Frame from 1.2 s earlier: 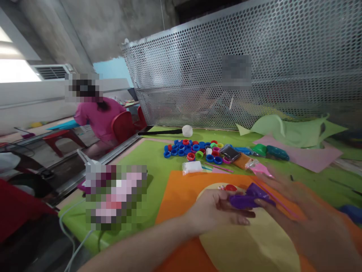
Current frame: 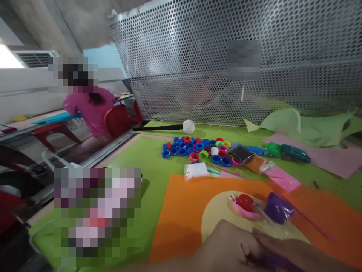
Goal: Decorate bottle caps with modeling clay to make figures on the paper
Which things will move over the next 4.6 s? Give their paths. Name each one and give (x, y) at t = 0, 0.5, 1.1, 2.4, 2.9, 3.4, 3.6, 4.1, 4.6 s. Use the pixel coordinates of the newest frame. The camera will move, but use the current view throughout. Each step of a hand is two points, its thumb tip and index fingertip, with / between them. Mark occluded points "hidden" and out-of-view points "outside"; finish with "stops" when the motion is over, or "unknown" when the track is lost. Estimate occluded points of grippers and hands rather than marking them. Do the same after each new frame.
purple clay piece: (278, 262) (285, 253) (280, 248) (264, 227) (233, 191) (239, 205) (236, 205) (232, 201) (251, 206)
bag of purple clay: (278, 208) (278, 208) (278, 208) (278, 208) (273, 208) (330, 191) (329, 184) (321, 181) (297, 176)
left hand: outside outside/(317, 260) outside (281, 232)/(289, 226) (245, 196)/(244, 186) (249, 193)/(245, 208) (245, 195)/(246, 200) (240, 194)/(243, 190) (258, 203)/(254, 202)

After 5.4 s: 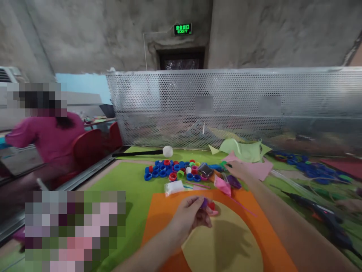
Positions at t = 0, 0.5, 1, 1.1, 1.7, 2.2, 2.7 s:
purple clay piece: (204, 204) (205, 203) (207, 203) (208, 204) (217, 210) hidden hidden
bag of teal-blue clay: (228, 165) (211, 165) stops
left hand: (208, 193)/(210, 203) (208, 194)/(210, 202) (216, 202)/(217, 208) (217, 203)/(218, 209) (221, 214)/(222, 196) (206, 203)/(211, 182) outside/(236, 218)
right hand: (222, 165)/(223, 161) (216, 164)/(217, 160) (217, 178)/(217, 167) (216, 178)/(217, 166) (219, 171)/(203, 175) (207, 179)/(192, 175) (215, 171)/(199, 172)

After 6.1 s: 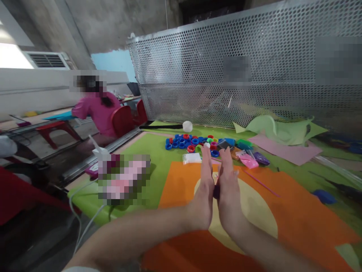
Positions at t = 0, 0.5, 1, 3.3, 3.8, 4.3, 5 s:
purple clay piece: (216, 192) (226, 189) (227, 197) (216, 202) (216, 201) (220, 197) (224, 193)
left hand: (204, 177)/(204, 148) (219, 179)/(225, 157) (216, 173)/(224, 158) (201, 166)/(204, 149) (199, 166)/(203, 151) (197, 164)/(203, 153) (210, 166)/(231, 173)
right hand: (230, 164)/(226, 148) (242, 153)/(248, 135) (254, 157)/(247, 138) (229, 169)/(231, 148) (225, 173)/(231, 147) (219, 172)/(220, 150) (229, 146)/(230, 135)

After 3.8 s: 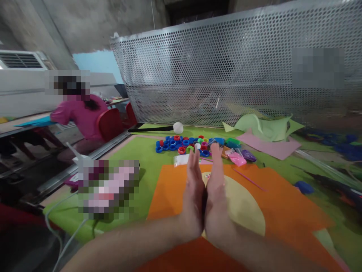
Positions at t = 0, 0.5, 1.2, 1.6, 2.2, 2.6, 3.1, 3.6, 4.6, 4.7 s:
purple clay piece: (204, 204) (209, 199) (213, 193) (211, 187) (206, 176) (220, 181) (227, 182) (226, 184) (223, 175) (222, 175)
left hand: (186, 169)/(191, 153) (186, 167)/(192, 155) (199, 167)/(220, 173) (193, 164)/(207, 155) (200, 162)/(215, 170) (215, 170)/(225, 169) (225, 179)/(228, 181) (222, 173)/(230, 181) (220, 169)/(224, 175) (220, 168)/(224, 175)
right hand: (212, 174)/(217, 148) (207, 174)/(208, 151) (217, 146)/(217, 135) (196, 167)/(194, 149) (204, 176)/(202, 166) (220, 184)/(211, 176) (223, 186)/(221, 169) (221, 187)/(220, 172) (225, 174)/(222, 173) (225, 174)/(222, 173)

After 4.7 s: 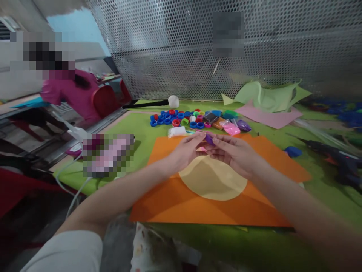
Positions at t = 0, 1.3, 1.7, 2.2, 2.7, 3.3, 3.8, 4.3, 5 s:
left hand: (207, 133)/(211, 139) (210, 133)/(216, 135) (207, 132)/(210, 132) (205, 132)/(211, 132) (208, 137)/(208, 136) (199, 127)/(202, 126) (204, 132)/(208, 132) (211, 136)/(211, 130) (210, 139)/(210, 133)
right hand: (211, 138)/(209, 138) (213, 139)/(212, 141) (213, 136)/(213, 143) (215, 136)/(214, 144) (212, 139)/(214, 140) (208, 144)/(212, 140) (205, 147)/(206, 151) (208, 142)/(210, 151) (208, 142)/(209, 153)

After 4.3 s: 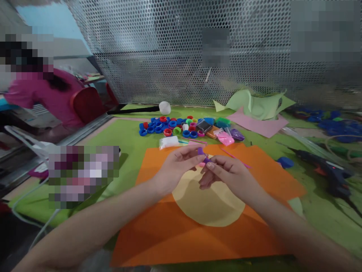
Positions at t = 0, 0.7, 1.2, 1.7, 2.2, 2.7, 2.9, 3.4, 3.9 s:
purple clay piece: (203, 156) (195, 159) (195, 161) (197, 157) (198, 158) (201, 164) (203, 182) stops
left hand: (207, 156)/(207, 147) (207, 160)/(206, 150) (206, 160)/(206, 152) (199, 149)/(204, 148) (199, 149)/(204, 148) (202, 151)/(207, 151) (184, 134)/(193, 135) (163, 128)/(163, 123) (161, 129)/(160, 122)
right hand: (204, 163)/(206, 172) (204, 163)/(205, 174) (207, 162)/(208, 179) (207, 159)/(206, 170) (206, 163)/(205, 173) (207, 158)/(205, 164) (205, 159)/(206, 166) (203, 172)/(198, 167) (203, 181)/(194, 169)

